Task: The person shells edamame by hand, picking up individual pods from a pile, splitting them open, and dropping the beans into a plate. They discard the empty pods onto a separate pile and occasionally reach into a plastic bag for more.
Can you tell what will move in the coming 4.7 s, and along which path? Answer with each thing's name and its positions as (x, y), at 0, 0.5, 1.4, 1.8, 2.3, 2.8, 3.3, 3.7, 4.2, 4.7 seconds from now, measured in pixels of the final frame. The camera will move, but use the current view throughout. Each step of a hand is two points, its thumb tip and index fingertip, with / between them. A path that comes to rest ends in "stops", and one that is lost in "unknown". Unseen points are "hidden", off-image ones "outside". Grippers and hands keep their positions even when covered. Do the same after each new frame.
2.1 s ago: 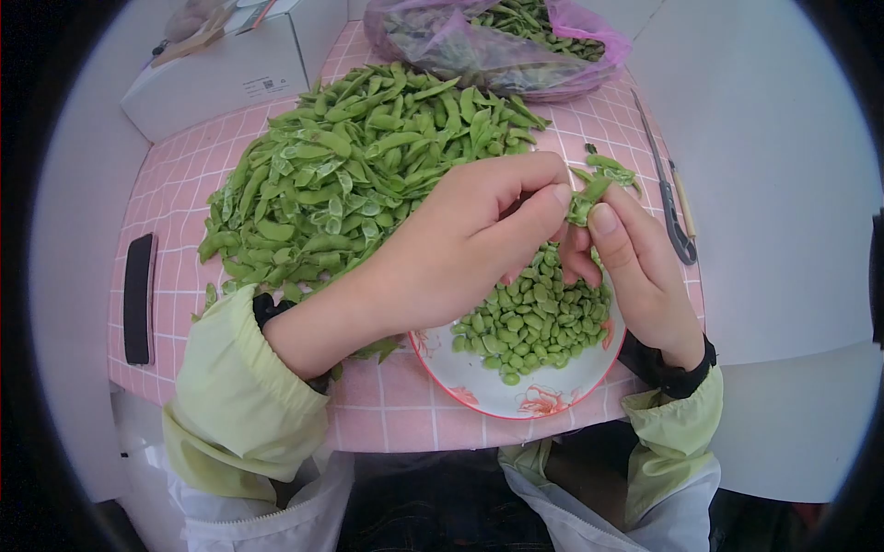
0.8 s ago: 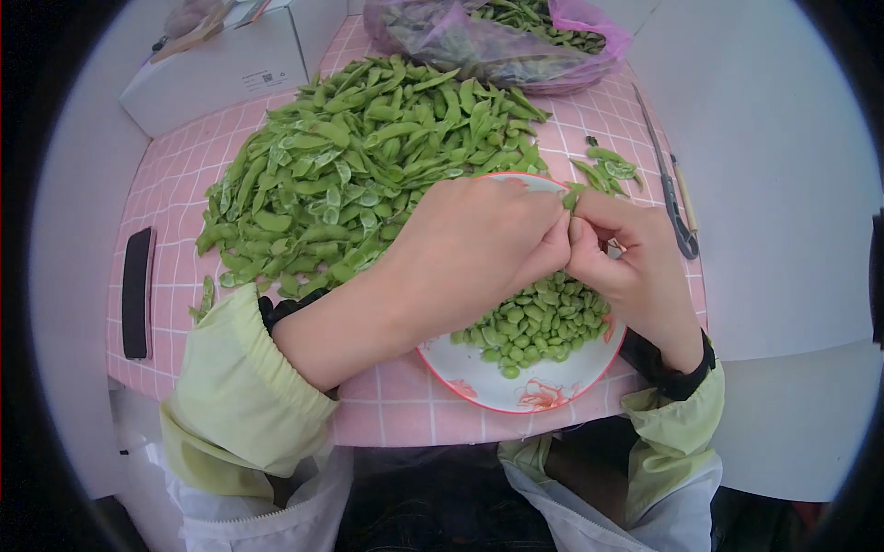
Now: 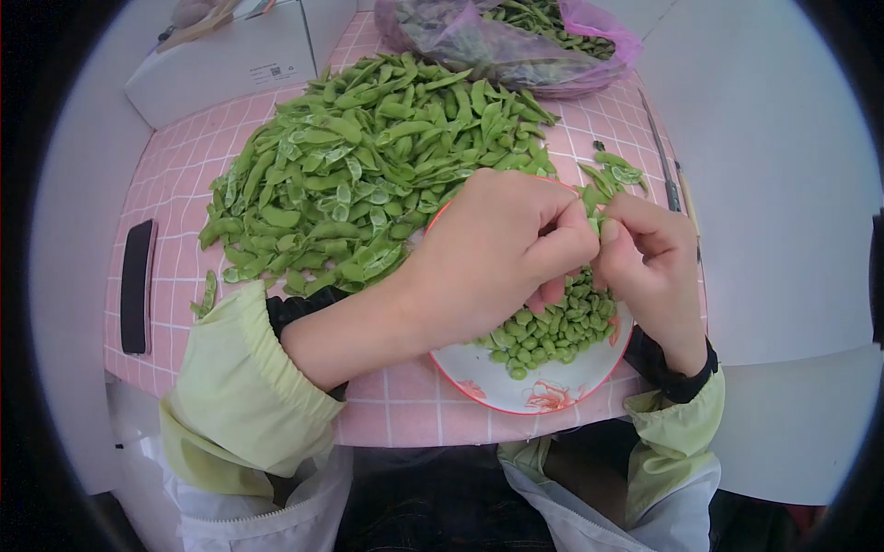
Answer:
green edamame pod: (593, 211) (586, 203) (594, 224) (593, 224) (598, 225) (599, 226) (599, 227) (604, 236) (612, 232) (613, 222)
left hand: (576, 232)/(552, 268) (559, 234)/(535, 232) (560, 258)/(546, 252) (561, 265)/(546, 254) (570, 265)/(555, 255) (562, 263)/(550, 256) (567, 263)/(549, 256) (583, 251)/(559, 254) (597, 220)/(571, 271) (593, 234)/(568, 251)
right hand: (593, 238)/(601, 252) (586, 221)/(593, 226) (590, 235)/(582, 236) (589, 240)/(580, 229) (592, 242)/(590, 224) (593, 240)/(593, 234) (595, 240)/(588, 233) (607, 241)/(589, 236) (618, 230)/(595, 237) (630, 203)/(600, 230)

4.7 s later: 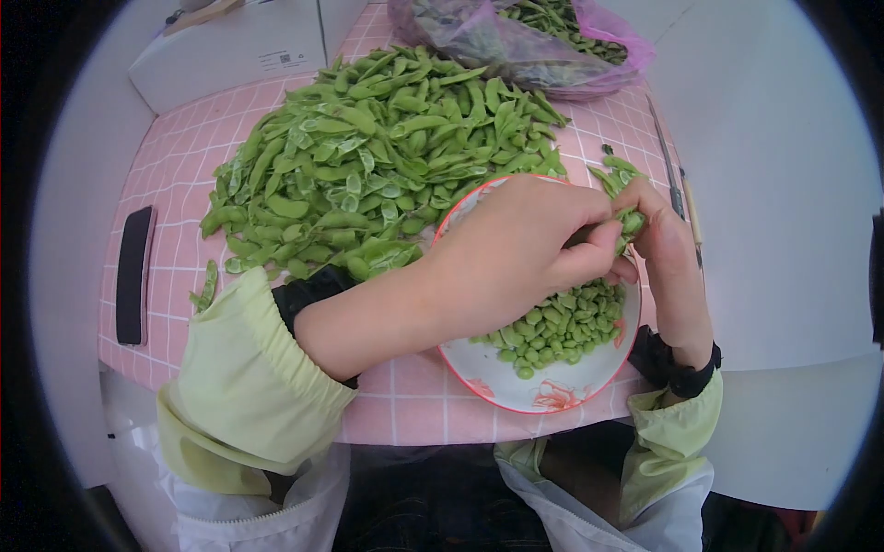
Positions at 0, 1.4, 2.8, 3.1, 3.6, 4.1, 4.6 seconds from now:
green edamame pod: (628, 226) (607, 217) (597, 229) (604, 225) (598, 193) (614, 188) (613, 185)
left hand: (609, 238)/(582, 253) (596, 203)/(573, 223) (598, 210)/(579, 222) (595, 213)/(578, 229) (601, 225)/(583, 213) (585, 194)/(576, 185) (588, 183)/(580, 188)
right hand: (647, 209)/(614, 234) (612, 225)/(585, 213) (594, 223)/(588, 218) (592, 228)/(590, 221) (606, 206)/(599, 215) (613, 198)/(601, 211) (618, 199)/(604, 216)

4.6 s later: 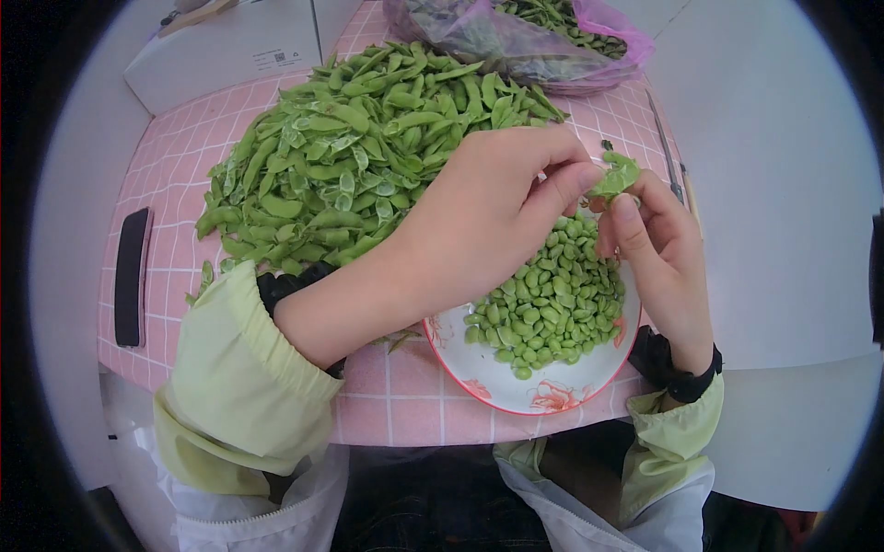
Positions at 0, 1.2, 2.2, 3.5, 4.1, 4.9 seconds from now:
green edamame pod: (612, 181) (613, 200) (616, 197) (613, 211) stops
left hand: (586, 179)/(578, 184) (575, 237)/(564, 227) (579, 228)/(553, 228) (575, 225)/(586, 207) (582, 233)/(566, 249) (579, 237)/(564, 252)
right hand: (618, 195)/(602, 213) (607, 212)/(609, 225) (609, 210)/(610, 220) (593, 244)/(587, 210) (581, 252)/(595, 226) (592, 252)/(606, 234)

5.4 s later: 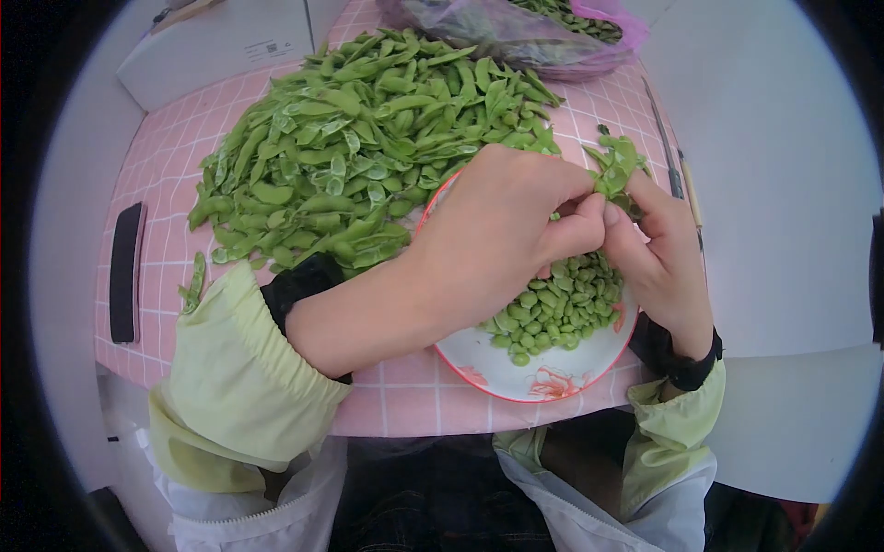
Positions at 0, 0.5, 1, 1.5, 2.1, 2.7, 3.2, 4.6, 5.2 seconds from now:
green edamame pod: (616, 181) (611, 179) (612, 185) (617, 180) (610, 184) (616, 184) (616, 186) (619, 201) (618, 201)
left hand: (583, 207)/(568, 222) (583, 213)/(574, 233) (587, 239)/(567, 227) (580, 225)/(571, 210) (563, 227)/(573, 200) (575, 217)/(575, 209) (577, 226)/(579, 217) (556, 255)/(569, 215) (555, 251)/(563, 220)
right hand: (603, 211)/(590, 195) (604, 220)/(589, 198) (595, 228)/(591, 210) (604, 214)/(594, 220) (597, 233)/(608, 230) (604, 232)/(607, 230) (609, 227)/(608, 228) (596, 240)/(595, 237) (601, 239)/(600, 241)

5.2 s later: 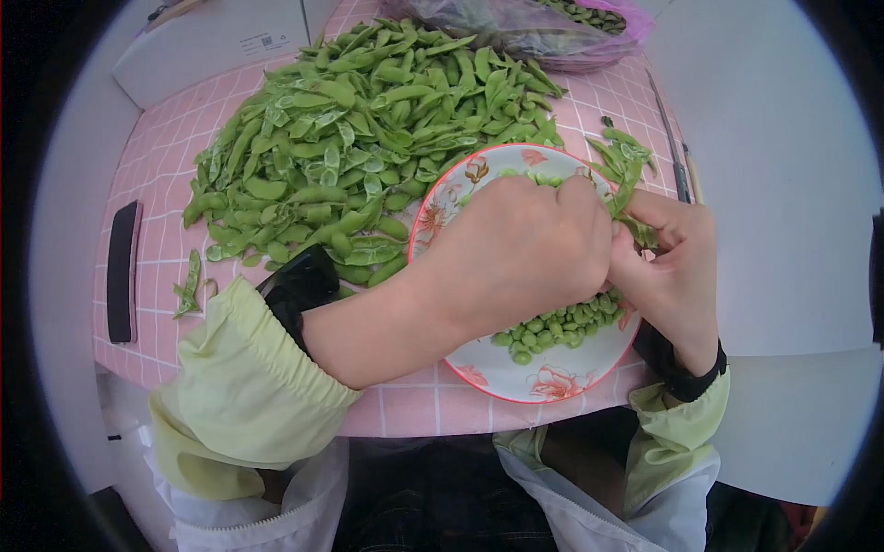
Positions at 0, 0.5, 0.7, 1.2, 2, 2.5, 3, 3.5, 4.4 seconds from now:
green edamame pod: (624, 195) (635, 192) (644, 190) (648, 184) (632, 179) (618, 173) (621, 176) (618, 179) (617, 163)
left hand: (558, 246)/(566, 214) (587, 251)/(576, 227) (597, 242)/(580, 224) (618, 204)/(595, 207) (600, 202)/(588, 209) (583, 191)/(593, 200) (582, 188)/(599, 178) (577, 189)/(594, 177) (593, 190)/(585, 187)
right hand: (606, 233)/(606, 236) (617, 235)/(608, 236) (623, 226)/(611, 231) (625, 219)/(618, 234) (622, 216)/(595, 211) (614, 206)/(589, 209) (613, 211)/(592, 217) (605, 211)/(594, 223) (618, 191)/(604, 207)

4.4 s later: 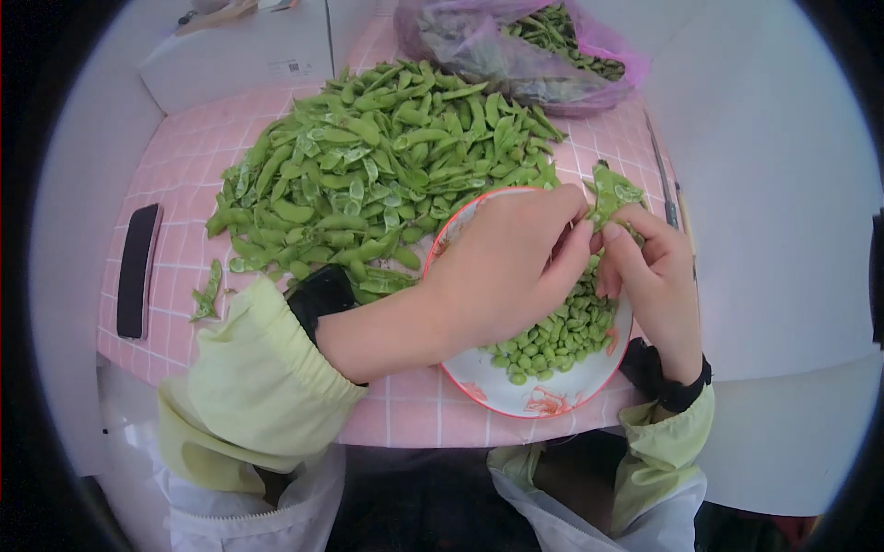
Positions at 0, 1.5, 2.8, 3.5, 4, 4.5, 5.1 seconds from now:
green edamame pod: (605, 207) (597, 227) hidden hidden hidden hidden hidden
small green edamame pod: hidden hidden hidden hidden (557, 140) (610, 216) (617, 209)
left hand: (583, 231)/(577, 228) (570, 247)/(564, 242) (491, 201)/(478, 192) (472, 187)/(492, 169) (546, 154)/(552, 129) (598, 217)/(601, 201) (599, 204)/(613, 197)
right hand: (605, 231)/(593, 245) (632, 210)/(625, 185) (615, 197)/(604, 186) (603, 199)/(593, 192) (617, 193)/(604, 180) (618, 230)/(606, 220) (641, 210)/(632, 213)

